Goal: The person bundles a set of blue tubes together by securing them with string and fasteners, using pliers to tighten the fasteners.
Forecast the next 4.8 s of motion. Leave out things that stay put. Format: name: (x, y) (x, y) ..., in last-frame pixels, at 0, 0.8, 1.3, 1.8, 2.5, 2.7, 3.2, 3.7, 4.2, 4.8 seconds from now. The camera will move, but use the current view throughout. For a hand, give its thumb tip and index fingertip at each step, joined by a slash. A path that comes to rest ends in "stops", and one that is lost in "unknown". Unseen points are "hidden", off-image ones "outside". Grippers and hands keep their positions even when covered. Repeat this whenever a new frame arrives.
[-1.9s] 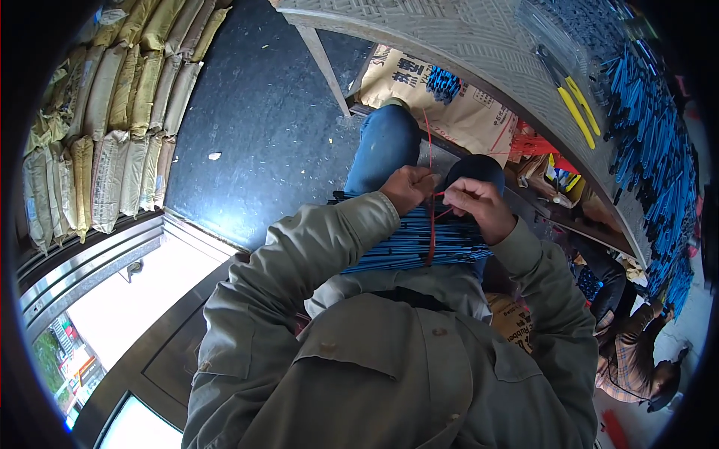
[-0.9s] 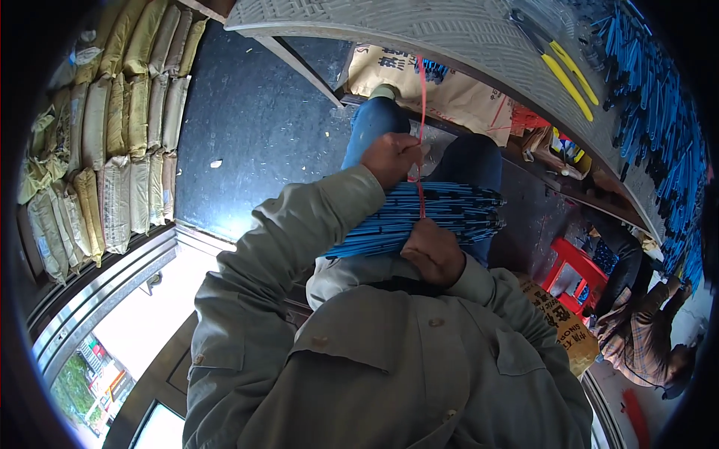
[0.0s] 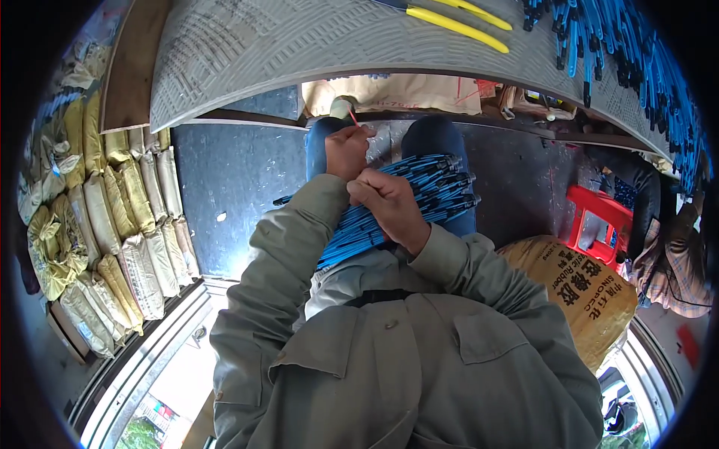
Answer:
bundle of blue tubes: (388, 209) (378, 215) (382, 218) (373, 230) (374, 223) (374, 226) (371, 228) (370, 229) (373, 231) (374, 226)
red plastic string: (355, 119) (372, 204) (384, 205) (381, 221) (378, 213) (382, 218) (380, 213) (382, 214) (384, 216) (379, 210)
left hand: (365, 129)/(373, 134) (356, 198)/(356, 189) (376, 208)/(379, 208) (381, 208)/(385, 202) (373, 209)/(378, 206) (371, 213)/(377, 201) (372, 206)/(369, 179) (374, 203)/(369, 178) (375, 190)/(368, 174) (368, 193)/(369, 190)
right hand: (351, 195)/(355, 207) (367, 265)/(374, 260) (371, 260)/(378, 259) (369, 153)/(369, 170) (379, 238)/(382, 233) (387, 221)/(391, 214) (387, 201)/(388, 195) (385, 199)/(384, 190) (384, 193)/(386, 184) (379, 193)/(377, 187)

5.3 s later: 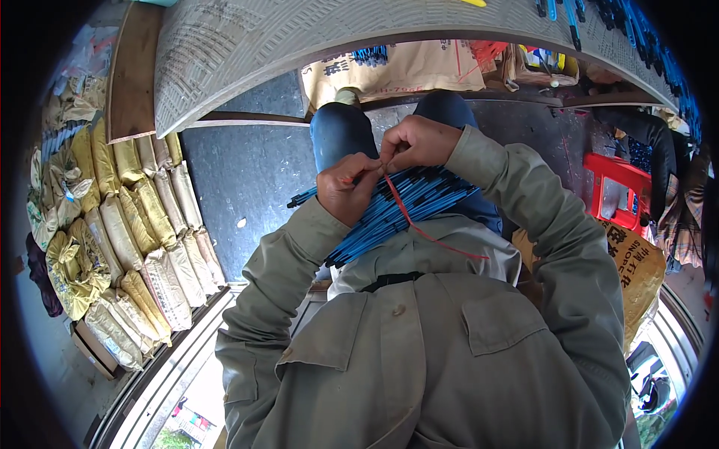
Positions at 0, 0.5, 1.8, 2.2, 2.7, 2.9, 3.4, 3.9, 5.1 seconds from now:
bundle of blue tubes: (389, 202) (387, 204) (387, 200) (386, 200) (383, 195) (385, 197) (383, 205) (385, 206) (383, 177)
red plastic string: (391, 186) (391, 189) (390, 182) (389, 179) (371, 167) (372, 169) (379, 180) (380, 182) (388, 143)
left hand: (377, 171)/(378, 167) (378, 173)/(380, 169) (382, 174)/(376, 172) (377, 182)/(374, 180) (226, 209)/(260, 180) (240, 200)/(278, 174) (241, 207)/(281, 186) (266, 208)/(287, 192) (362, 265)/(363, 253)
right hand: (390, 173)/(387, 167) (389, 175)/(391, 169) (396, 140)/(388, 135) (398, 137)/(393, 130) (485, 98)/(448, 102) (486, 109)/(440, 109) (487, 135)/(444, 125) (477, 141)/(443, 124) (413, 191)/(391, 164)

